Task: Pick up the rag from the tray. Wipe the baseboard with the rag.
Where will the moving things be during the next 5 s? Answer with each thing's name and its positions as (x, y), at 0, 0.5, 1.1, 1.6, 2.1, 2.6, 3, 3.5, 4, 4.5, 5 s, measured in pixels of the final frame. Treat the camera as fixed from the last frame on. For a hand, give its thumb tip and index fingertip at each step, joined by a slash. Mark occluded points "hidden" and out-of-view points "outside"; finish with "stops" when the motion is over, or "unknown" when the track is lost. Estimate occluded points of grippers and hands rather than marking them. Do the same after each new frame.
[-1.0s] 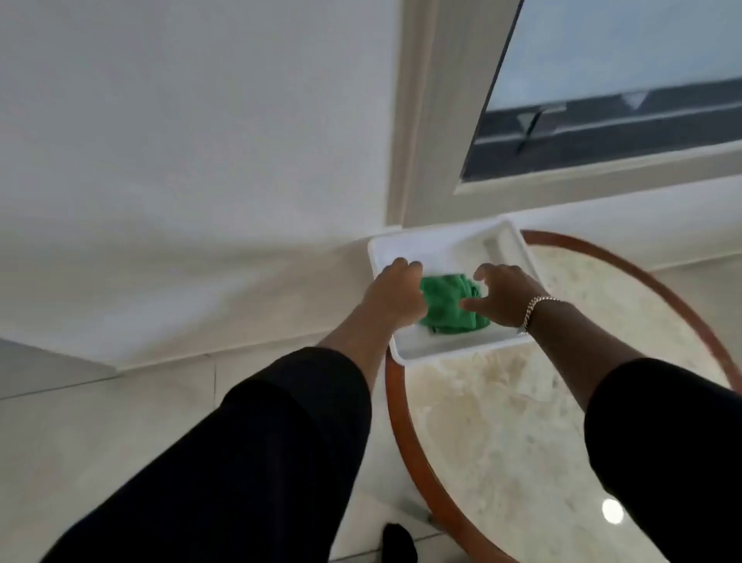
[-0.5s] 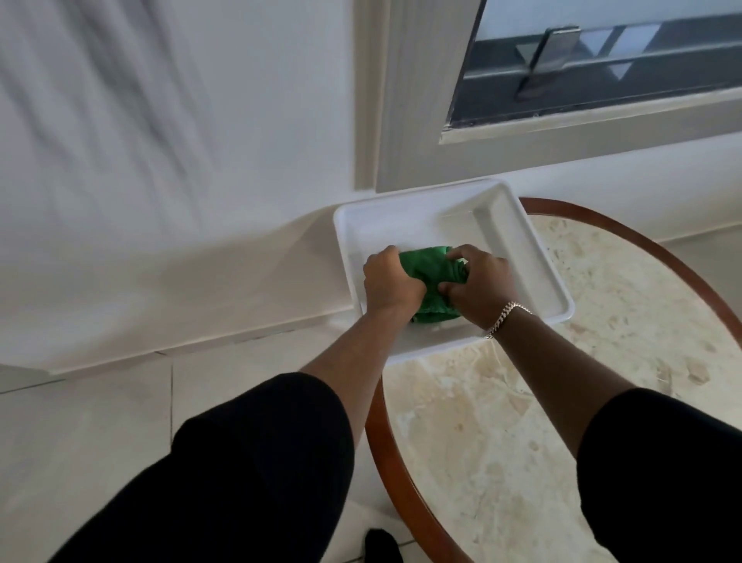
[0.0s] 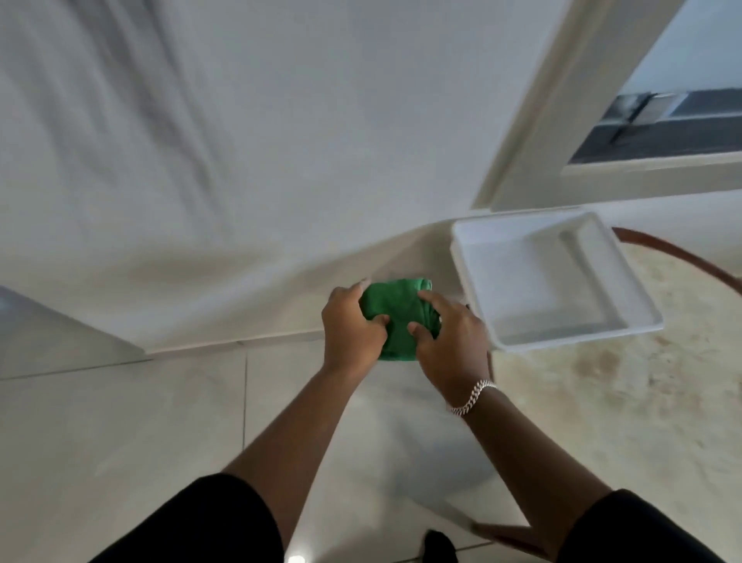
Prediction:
green rag: (398, 316) (334, 379) (344, 357) (347, 351) (331, 352) (352, 351) (343, 351) (303, 357) (339, 352) (357, 349) (294, 355)
left hand: (383, 318)/(367, 279) (298, 392)/(302, 377) (309, 382)/(290, 360) (310, 382)/(292, 359) (304, 384)/(290, 359) (297, 386)/(282, 361) (290, 391)/(276, 367) stops
right hand: (414, 327)/(421, 295) (343, 382)/(345, 365) (332, 364)/(338, 351) (332, 352)/(337, 344) (318, 352)/(323, 347) (336, 348)/(342, 344) (332, 350)/(336, 341) (288, 359)/(291, 352) (324, 348)/(329, 345) (348, 343)/(349, 338) (280, 352)/(282, 348)

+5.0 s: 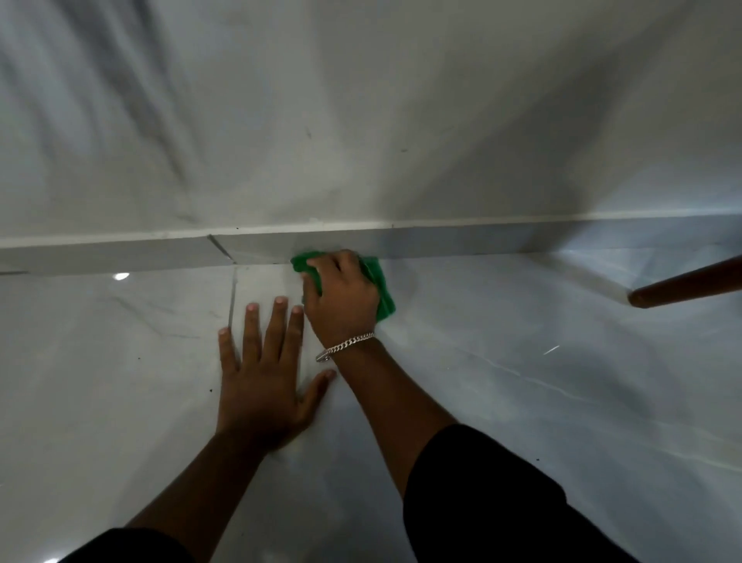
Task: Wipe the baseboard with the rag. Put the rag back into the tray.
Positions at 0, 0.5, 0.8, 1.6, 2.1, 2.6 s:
green rag: (344, 286) (464, 287) (355, 287) (497, 274) hidden hidden
left hand: (328, 369)/(295, 312) (329, 369)/(291, 310) (321, 361)/(273, 307) (289, 120)/(462, 215) unknown
right hand: (311, 277)/(316, 268) (433, 277)/(434, 272) (331, 290)/(328, 286) (458, 161)/(471, 91) unknown

